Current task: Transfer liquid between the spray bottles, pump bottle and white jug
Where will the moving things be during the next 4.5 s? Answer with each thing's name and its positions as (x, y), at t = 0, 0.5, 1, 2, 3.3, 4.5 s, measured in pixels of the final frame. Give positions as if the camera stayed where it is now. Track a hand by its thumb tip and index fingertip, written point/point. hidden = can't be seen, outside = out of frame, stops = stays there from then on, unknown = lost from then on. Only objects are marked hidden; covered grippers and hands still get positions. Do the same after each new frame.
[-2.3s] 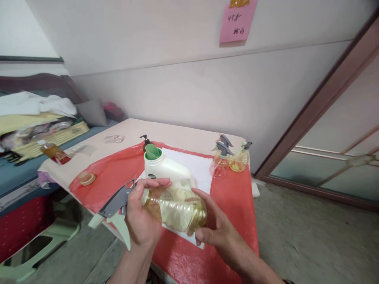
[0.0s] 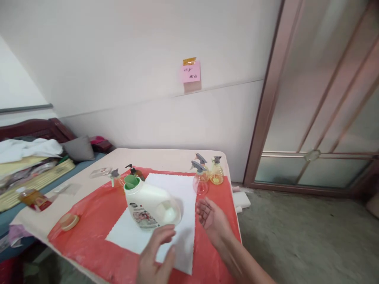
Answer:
pink spray bottle: (201, 185) (198, 182) (199, 199) (167, 243) (184, 203) (134, 164)
gray and green spray head of the pink bottle: (198, 167) (197, 167) (172, 192) (118, 212) (67, 229) (71, 226)
left hand: (168, 241)/(168, 230) (207, 173)/(200, 171) (194, 194)/(185, 186) (127, 210)/(136, 211) (72, 216)/(89, 212) (78, 213)/(94, 210)
right hand: (205, 198)/(201, 201) (224, 194)/(217, 198) (221, 192)/(207, 190) (174, 221)/(158, 226) (186, 200)/(184, 190) (114, 166)/(122, 145)

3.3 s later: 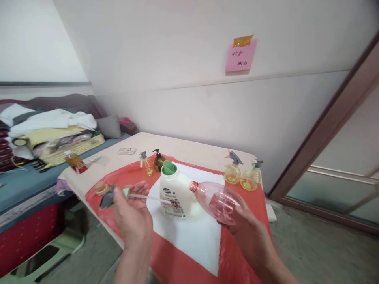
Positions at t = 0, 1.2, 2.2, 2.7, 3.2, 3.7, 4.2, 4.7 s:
pink spray bottle: (218, 201) (174, 149) (204, 185) (210, 212) (201, 218) (204, 220) (203, 221) (197, 232)
gray and green spray head of the pink bottle: (113, 197) (120, 194) (130, 191) (129, 195) (154, 202) (154, 201) (152, 198) (150, 200)
left hand: (118, 187)/(131, 186) (121, 185)/(134, 186) (134, 183)/(146, 185) (132, 187)/(148, 188) (164, 198)/(177, 197) (166, 196)/(177, 197) (166, 195)/(177, 197) (166, 197)/(175, 200)
right hand: (234, 201)/(225, 188) (163, 146)/(169, 125) (218, 180)/(213, 177) (230, 207)/(218, 199) (226, 233)/(219, 201) (227, 238)/(219, 202) (224, 245)/(219, 203) (222, 221)/(198, 216)

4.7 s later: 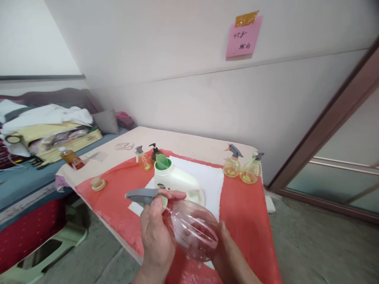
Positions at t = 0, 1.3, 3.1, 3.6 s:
pink spray bottle: (192, 229) (190, 224) (140, 171) (140, 171)
gray and green spray head of the pink bottle: (143, 196) (130, 194) (126, 159) (126, 159)
left hand: (158, 195)/(167, 197) (147, 191)/(156, 193) unknown
right hand: (218, 218)/(194, 212) (217, 258)/(194, 204) (229, 199)/(218, 197) (244, 196)/(234, 196)

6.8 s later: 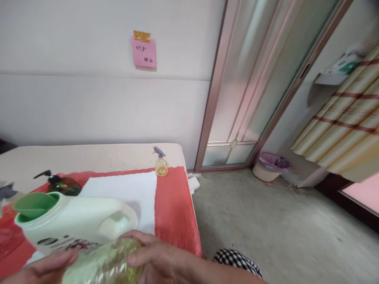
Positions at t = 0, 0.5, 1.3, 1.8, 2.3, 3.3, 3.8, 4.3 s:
ribbed yellow spray bottle: (107, 264) (141, 217) (81, 179) (13, 181) (53, 182) (103, 253) (99, 269) (89, 270)
right hand: (125, 269)/(117, 244) (153, 213)/(145, 203) (58, 187)/(83, 158) outside (27, 193)/(59, 150) (125, 247)/(128, 224) (129, 234)/(118, 255) (135, 227)/(111, 250)

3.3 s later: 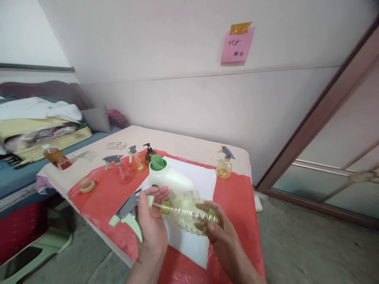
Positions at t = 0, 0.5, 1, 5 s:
ribbed yellow spray bottle: (191, 215) (189, 225) (181, 221) (112, 184)
gray and green spray head of the ribbed bottle: (128, 210) (141, 211) (126, 210) (105, 173)
left hand: (143, 191)/(155, 192) (164, 196)/(171, 199) (152, 192)/(157, 197) (136, 176)/(114, 169)
right hand: (209, 222)/(205, 205) (208, 214)/(193, 224) (213, 211)/(188, 217) (226, 163)/(229, 162)

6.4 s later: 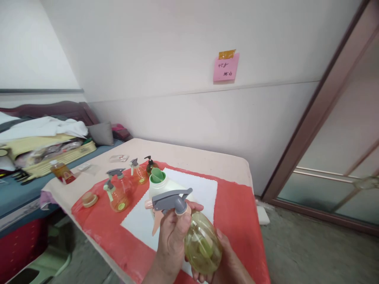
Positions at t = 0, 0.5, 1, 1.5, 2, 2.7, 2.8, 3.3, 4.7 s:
round yellow spray bottle: (202, 244) (198, 238) (199, 237) (200, 225) (180, 175) (152, 158) (150, 158) (186, 184) (197, 225)
gray and peach spray head: (170, 202) (162, 202) (163, 199) (90, 211) (92, 204) (89, 204) (87, 204) (94, 203) (151, 204)
left hand: (188, 210)/(194, 209) (181, 207)/(188, 206) (180, 203)/(183, 201) (117, 196)/(129, 193) (111, 192)/(121, 192) (107, 193)/(118, 191) (105, 193)/(118, 191) (112, 192)/(124, 191) (168, 203)/(177, 199)
right hand: (214, 226)/(186, 232) (210, 250)/(198, 218) (212, 217)/(186, 226) (216, 233)/(207, 210) (185, 179)/(189, 161) (147, 157)/(153, 142) (145, 157)/(150, 142) (191, 181)/(196, 170) (214, 239)/(210, 208)

